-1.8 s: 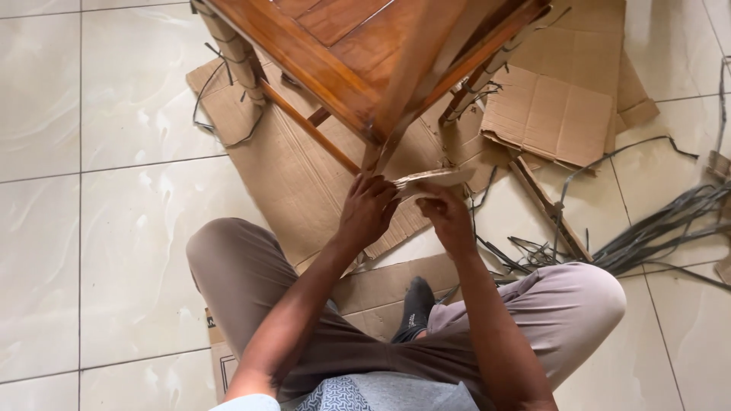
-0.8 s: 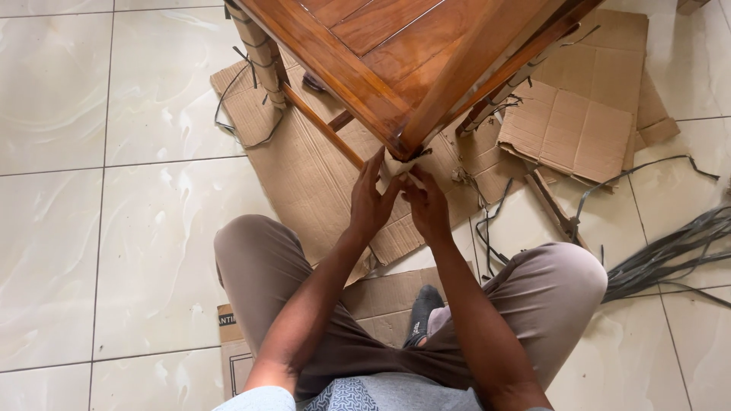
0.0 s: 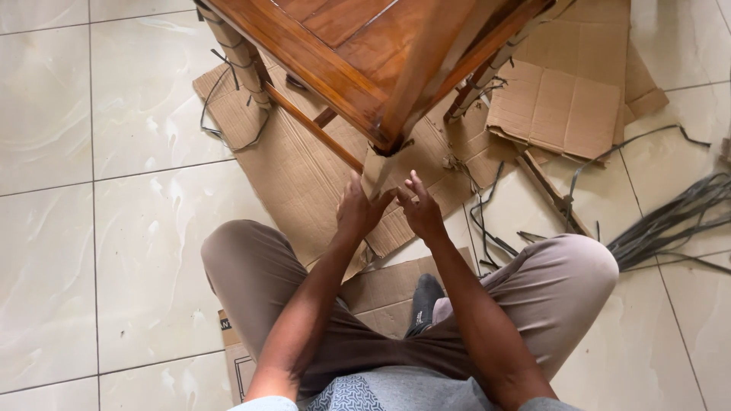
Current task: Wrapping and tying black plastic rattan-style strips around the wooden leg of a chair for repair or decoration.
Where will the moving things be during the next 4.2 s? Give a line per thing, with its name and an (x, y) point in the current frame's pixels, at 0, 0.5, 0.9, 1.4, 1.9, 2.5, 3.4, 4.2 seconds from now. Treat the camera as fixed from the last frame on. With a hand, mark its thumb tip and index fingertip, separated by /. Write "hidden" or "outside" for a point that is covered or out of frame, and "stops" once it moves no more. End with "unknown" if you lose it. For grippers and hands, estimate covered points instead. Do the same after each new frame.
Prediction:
short black plastic strip: hidden hidden hidden hidden hidden (529, 240) (462, 226) (447, 216)
tangle of black plastic strips: (523, 243) (523, 243) (523, 243) (523, 243) (523, 243) (536, 250) (468, 222) (462, 210)
left hand: (397, 195)/(357, 171) (403, 236)/(394, 224) (411, 241)/(405, 230) (425, 244)/(421, 233) (416, 250)/(411, 239) (400, 250)/(399, 239) (407, 240)/(404, 229) (436, 223)/(432, 227)
right hand: (399, 189)/(413, 173) (426, 234)/(434, 229) (447, 241)/(452, 238) (495, 265)/(500, 269) (516, 247)/(534, 240) (505, 247)/(519, 239) (463, 229)/(468, 227) (455, 215)/(456, 221)

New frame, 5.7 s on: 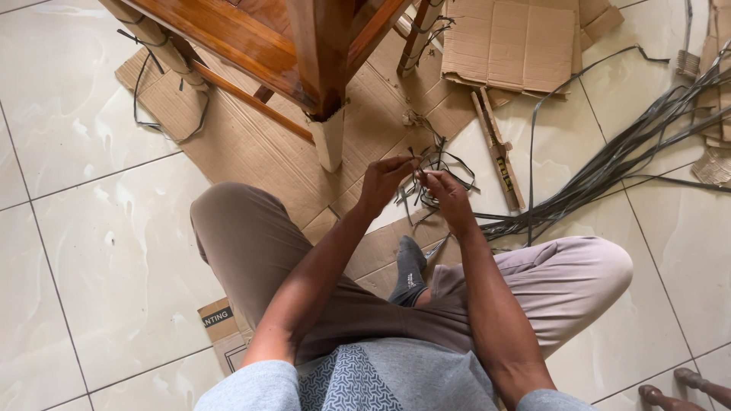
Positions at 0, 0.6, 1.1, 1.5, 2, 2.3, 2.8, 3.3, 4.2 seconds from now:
small folded cardboard wrap: (328, 142) (328, 142) (328, 142) (328, 142) (346, 114) (341, 111) (334, 126) (331, 130) (342, 120)
short black plastic strip: (418, 170) (397, 160) (401, 104) (383, 72) (369, 102) (350, 97) (318, 89) (315, 93) (331, 115)
tangle of black plastic strips: (436, 183) (414, 184) stops
left hand: (417, 161)/(419, 157) (381, 142)/(380, 147) (345, 131)/(310, 108) (353, 126)/(330, 100) (362, 126)/(338, 104) (355, 130)/(332, 90) (308, 78)/(316, 70) (298, 94)/(300, 94) (331, 127)/(334, 129)
right hand: (429, 176)/(422, 172) (418, 170)/(415, 177) (425, 119)/(426, 127) (394, 76)/(392, 85) (360, 114)/(363, 109) (324, 124)/(353, 100) (331, 119)/(350, 89) (329, 118)/(349, 91) (326, 115)/(359, 105)

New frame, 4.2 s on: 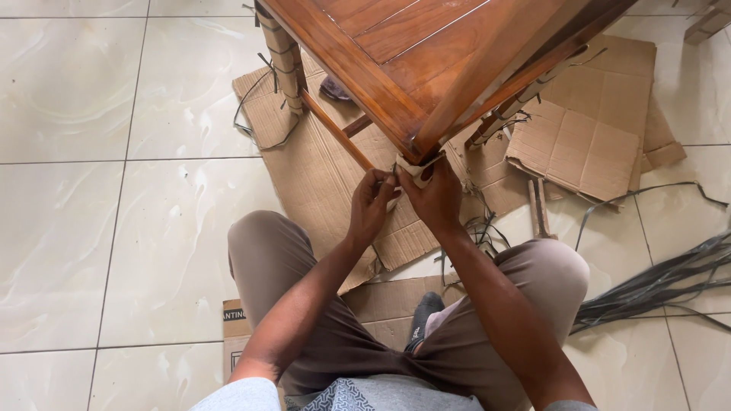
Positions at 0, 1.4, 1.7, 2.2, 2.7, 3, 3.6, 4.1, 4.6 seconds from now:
short black plastic strip: (395, 169) (407, 177) (406, 180) (404, 181) (406, 170) (409, 169) (408, 176) stops
left hand: (392, 179)/(393, 181) (405, 185)/(404, 189) (404, 185)/(404, 192) (404, 189)/(399, 191) (404, 200)/(402, 192) (401, 196)/(407, 183) (401, 188)/(402, 173) (403, 199)/(405, 196) (405, 186)/(400, 191)
right hand: (392, 168)/(421, 167) (410, 191)/(413, 195) (398, 208)/(401, 213) (419, 190)/(424, 192) (397, 175)/(400, 183) (407, 176)/(405, 185) (409, 193)/(405, 194) stops

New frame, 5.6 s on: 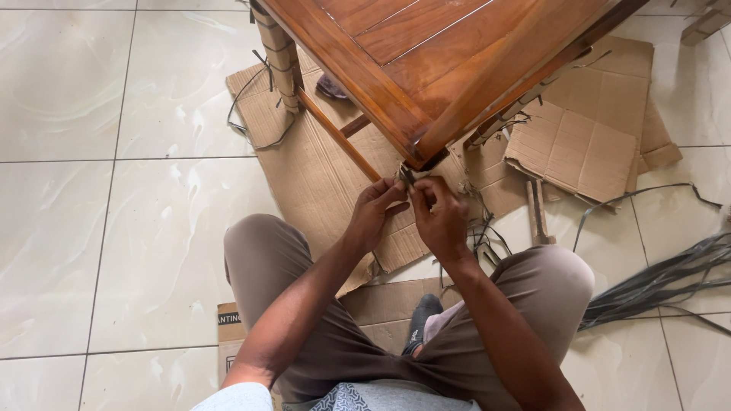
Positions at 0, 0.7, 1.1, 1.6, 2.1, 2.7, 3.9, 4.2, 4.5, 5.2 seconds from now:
left hand: (403, 184)/(405, 186) (408, 199)/(406, 185) (402, 192)/(400, 191) (391, 176)/(390, 181) (400, 200)/(396, 199) (391, 179)/(391, 177) (398, 197)/(399, 198) (399, 191)/(397, 194) (405, 190)/(399, 194) (402, 179)/(406, 180)
right hand: (413, 187)/(416, 189) (410, 193)/(406, 188) (415, 197)/(411, 192) (431, 184)/(425, 181) (433, 179)/(430, 175) (428, 190)/(425, 187) (410, 190)/(408, 181) (413, 189)/(403, 184) (403, 190)/(400, 190) (410, 187)/(413, 189)

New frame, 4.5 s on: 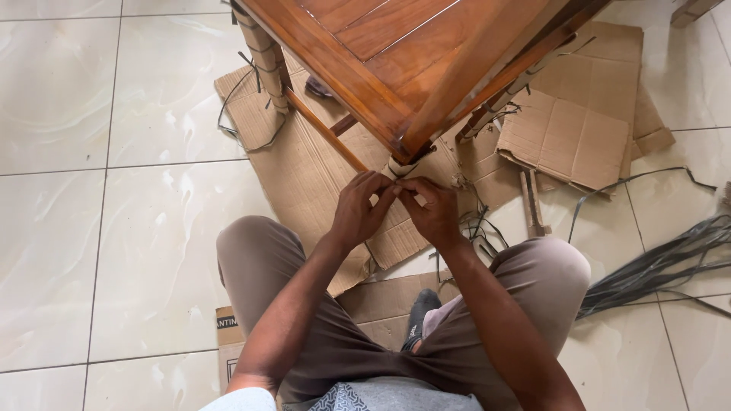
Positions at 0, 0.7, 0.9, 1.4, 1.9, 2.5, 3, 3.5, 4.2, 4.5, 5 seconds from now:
left hand: (399, 188)/(393, 192) (396, 177)/(400, 178) (395, 173)/(400, 175) (396, 175)/(399, 174) (394, 175)/(397, 172) (396, 174)/(399, 173) (396, 175)/(398, 174) (393, 175)/(399, 173) (391, 179)/(394, 175) stops
right hand: (397, 188)/(394, 188) (403, 185)/(407, 187) (405, 183)/(409, 187) (409, 186)/(411, 186) (408, 184)/(410, 183) (406, 182)/(415, 178) (405, 180)/(405, 175) (403, 182)/(402, 178) stops

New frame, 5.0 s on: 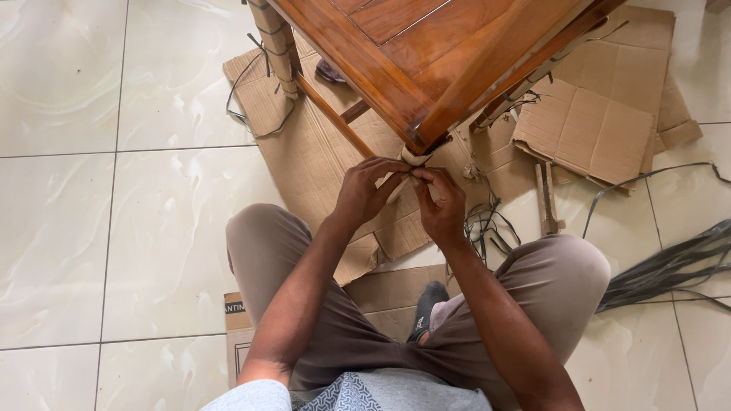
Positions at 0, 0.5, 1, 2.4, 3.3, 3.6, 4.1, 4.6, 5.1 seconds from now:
short black plastic strip: (413, 167) (413, 166) (418, 168) (414, 169) (398, 166) stops
short black plastic strip: hidden hidden hidden hidden hidden hidden hidden (475, 225) (448, 216)
left hand: (403, 174)/(409, 169) (405, 170)/(410, 166) (407, 169)/(412, 166) (419, 174)/(418, 180) (414, 227)/(408, 219) (414, 235)/(409, 225) (415, 237)/(411, 227) (416, 237)/(412, 227) (434, 228)/(446, 203)
right hand: (414, 178)/(414, 174) (416, 177)/(415, 173) (420, 185)/(423, 187) (414, 193)/(415, 195) (470, 234)/(471, 232) (463, 246)/(462, 242) (454, 244)/(456, 226) (474, 231)/(473, 222) (454, 220)/(454, 221)

